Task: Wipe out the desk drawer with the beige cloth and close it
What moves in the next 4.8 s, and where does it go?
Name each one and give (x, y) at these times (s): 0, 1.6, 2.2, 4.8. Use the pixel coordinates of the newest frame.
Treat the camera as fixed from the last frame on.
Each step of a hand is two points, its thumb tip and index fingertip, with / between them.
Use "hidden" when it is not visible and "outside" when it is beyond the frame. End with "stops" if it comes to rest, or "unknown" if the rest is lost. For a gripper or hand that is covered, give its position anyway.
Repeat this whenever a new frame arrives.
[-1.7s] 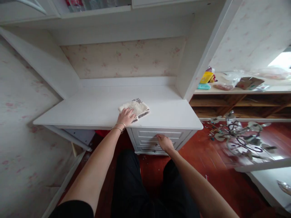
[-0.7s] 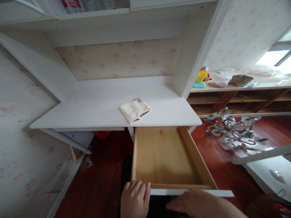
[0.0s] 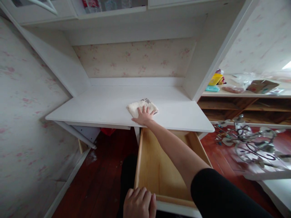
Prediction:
beige patterned cloth: (143, 108) (156, 145) (179, 148) hidden
white-fronted wooden drawer: (169, 168) (175, 166) (175, 171) (174, 168)
right hand: (133, 118)/(139, 108) (145, 142)/(146, 135) (173, 145)/(173, 137) unknown

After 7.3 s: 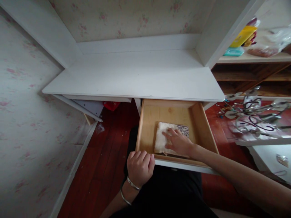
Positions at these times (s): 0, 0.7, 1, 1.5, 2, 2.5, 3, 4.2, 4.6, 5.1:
beige patterned cloth: (171, 139) (156, 116) (173, 116) (183, 134) (168, 128) (155, 123) (156, 114) hidden (188, 128) (189, 149)
right hand: (167, 146)/(162, 133) (150, 121)/(149, 112) (166, 122)/(164, 113) (182, 144)/(176, 131) unknown

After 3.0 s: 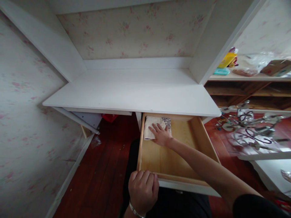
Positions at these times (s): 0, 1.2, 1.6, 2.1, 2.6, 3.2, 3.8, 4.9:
beige patterned cloth: (157, 128) hidden (190, 143) (194, 167) (150, 154) (153, 138) (155, 127) (196, 168)

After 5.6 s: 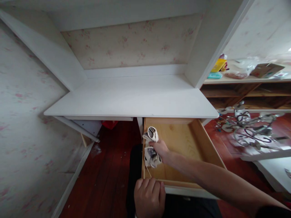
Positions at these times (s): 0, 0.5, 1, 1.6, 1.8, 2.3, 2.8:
beige patterned cloth: (151, 147) (152, 132) (143, 143) (139, 161) (137, 183) (195, 188) (232, 175)
left hand: (159, 182)/(161, 190) (159, 185)/(161, 192) (157, 192)/(161, 187) (131, 191)/(138, 183) (119, 184)/(126, 178) (150, 170)/(150, 166) (147, 173)/(154, 167)
right hand: (149, 144)/(148, 142) (152, 132)/(150, 129) (144, 145)/(138, 143) (144, 164)/(137, 157) (146, 185)/(139, 179) (207, 192)/(197, 191) (260, 182)/(220, 164)

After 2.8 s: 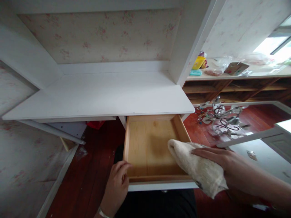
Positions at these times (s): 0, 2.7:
beige patterned cloth: (199, 165) (124, 142)
left hand: (124, 174)/(131, 167) (109, 187)/(118, 185)
right hand: (219, 168)/(190, 156) (124, 141)/(121, 141)

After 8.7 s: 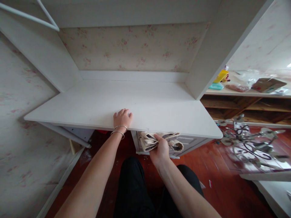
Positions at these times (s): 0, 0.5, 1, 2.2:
beige patterned cloth: (159, 142) (152, 147) (196, 147) hidden
right hand: (152, 136)/(151, 132) (149, 142)/(150, 139) (189, 142)/(188, 136) unknown

